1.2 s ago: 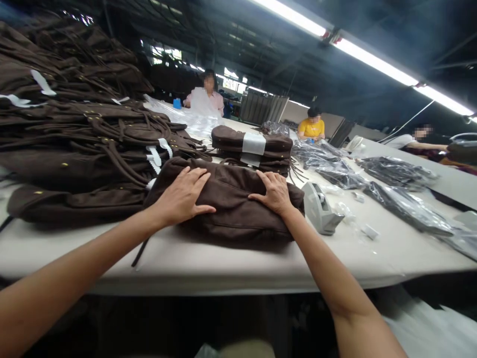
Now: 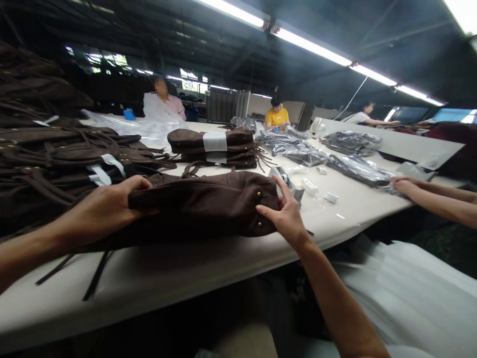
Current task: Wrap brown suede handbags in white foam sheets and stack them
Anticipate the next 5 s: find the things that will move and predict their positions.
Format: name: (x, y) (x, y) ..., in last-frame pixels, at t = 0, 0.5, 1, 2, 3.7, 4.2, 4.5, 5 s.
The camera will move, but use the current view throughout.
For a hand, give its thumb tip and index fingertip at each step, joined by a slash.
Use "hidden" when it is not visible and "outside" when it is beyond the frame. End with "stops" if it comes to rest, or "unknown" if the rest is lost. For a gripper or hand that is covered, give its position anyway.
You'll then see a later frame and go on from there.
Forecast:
brown suede handbag: (198, 207) (190, 213) (185, 214) (184, 221) (191, 224) (189, 224) (191, 228) (191, 232)
left hand: (152, 208)/(145, 193) (170, 206)/(163, 192) (160, 201)/(157, 187) (147, 217)/(154, 207) (119, 232)/(142, 234) (113, 252)/(141, 240) (105, 269)/(142, 255) (118, 294)/(138, 257)
right hand: (259, 203)/(276, 173) (253, 200)/(253, 181) (230, 212)/(233, 167) (233, 219)/(229, 213) (242, 231)/(236, 227) (252, 240)/(232, 232) (252, 259)/(233, 246) (249, 269)/(237, 252)

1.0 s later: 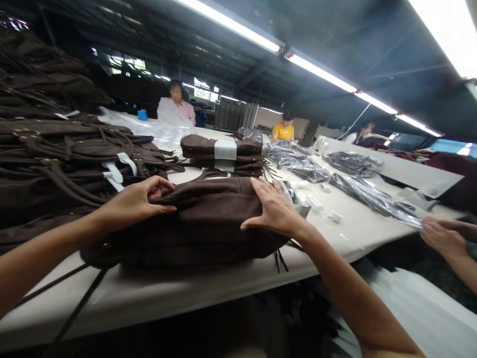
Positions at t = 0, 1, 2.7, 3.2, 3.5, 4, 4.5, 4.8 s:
brown suede handbag: (198, 221) (197, 229) (200, 232) (199, 232) (200, 236) (199, 240) (203, 215) (203, 218)
left hand: (175, 206)/(172, 191) (163, 221)/(170, 212) (131, 233)/(151, 237) (122, 253)/(149, 244) (112, 271)/(150, 260) (120, 300)/(145, 262) (132, 247)/(164, 236) (130, 254)/(171, 251)
right hand: (242, 224)/(248, 180) (243, 231)/(239, 224) (250, 244)/(244, 240) (259, 254)/(240, 245) (258, 275)/(240, 259) (253, 285)/(243, 267) (268, 231)/(250, 224) (266, 250)/(245, 239)

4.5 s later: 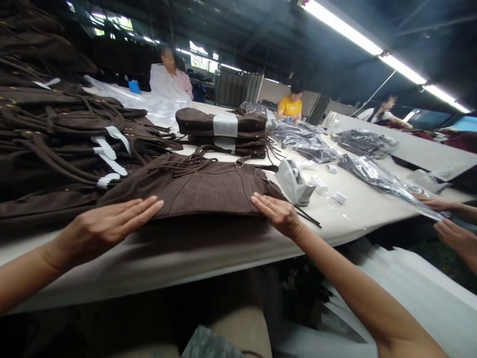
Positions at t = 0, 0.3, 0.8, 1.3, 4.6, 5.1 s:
left hand: (128, 222)/(158, 212) (127, 228)/(168, 226) (148, 242)/(171, 232) (177, 192)/(181, 195) (281, 194)/(267, 200) (282, 206)/(270, 193)
right hand: (268, 210)/(250, 202) (266, 227)/(244, 216) (204, 224)/(204, 220) (195, 242)/(180, 226) (280, 209)/(272, 214) unknown

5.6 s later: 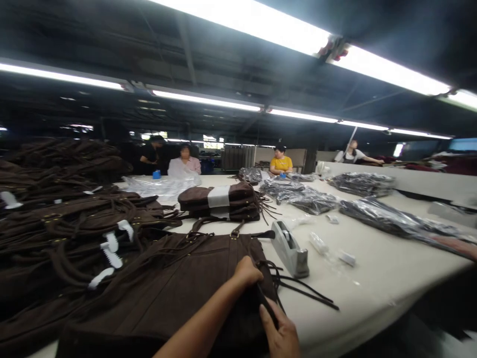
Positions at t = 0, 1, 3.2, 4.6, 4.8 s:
brown suede handbag: (183, 293) (200, 283) (174, 294) (196, 289) (198, 286)
left hand: (261, 273)/(254, 267) (244, 252)/(247, 238) (256, 293)/(258, 261) (253, 285)/(255, 260) (252, 285)/(254, 259)
right hand: (261, 305)/(258, 296) (249, 245)/(249, 256) unknown

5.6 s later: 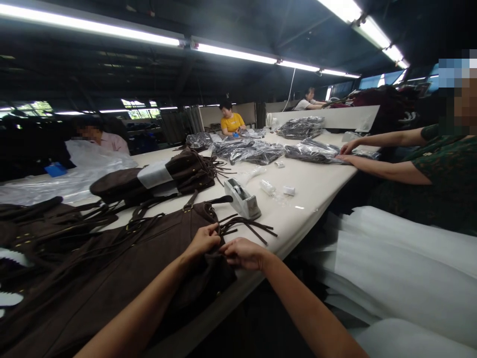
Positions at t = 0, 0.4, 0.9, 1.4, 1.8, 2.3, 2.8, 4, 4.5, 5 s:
brown suede handbag: (134, 276) (128, 285) (131, 276) (130, 285) (129, 285) (129, 288) (113, 294) (123, 308) (113, 316) (113, 311)
left hand: (219, 241)/(222, 223) (215, 237)/(216, 219) (214, 240)/(213, 220) (217, 236)/(216, 218) (218, 225)/(223, 221) (214, 222)/(221, 220) (202, 219)/(207, 205) (55, 289)/(38, 269) (22, 314)/(3, 351) (21, 299)/(44, 290)
right hand: (225, 257)/(220, 254) (227, 236)/(215, 245) (221, 216)/(197, 226) (221, 230)/(205, 246) (207, 267)/(219, 249) (228, 267)/(229, 267) (226, 285)/(215, 267) unknown

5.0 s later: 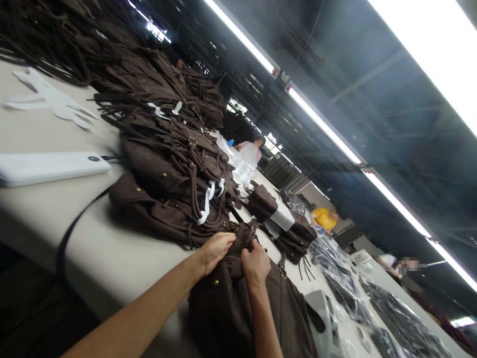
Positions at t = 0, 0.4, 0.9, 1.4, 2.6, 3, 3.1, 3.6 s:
left hand: (238, 239)/(240, 243) (225, 253)/(232, 242) (216, 237)/(227, 232) (249, 235)/(251, 240) (247, 233)/(244, 232) unknown
right hand: (249, 250)/(249, 243) (248, 244)/(245, 237) (263, 251)/(264, 243) (249, 244)/(248, 237) (263, 245)/(263, 239) (254, 242)/(253, 237) (244, 238)/(241, 238) (253, 248)/(251, 250)

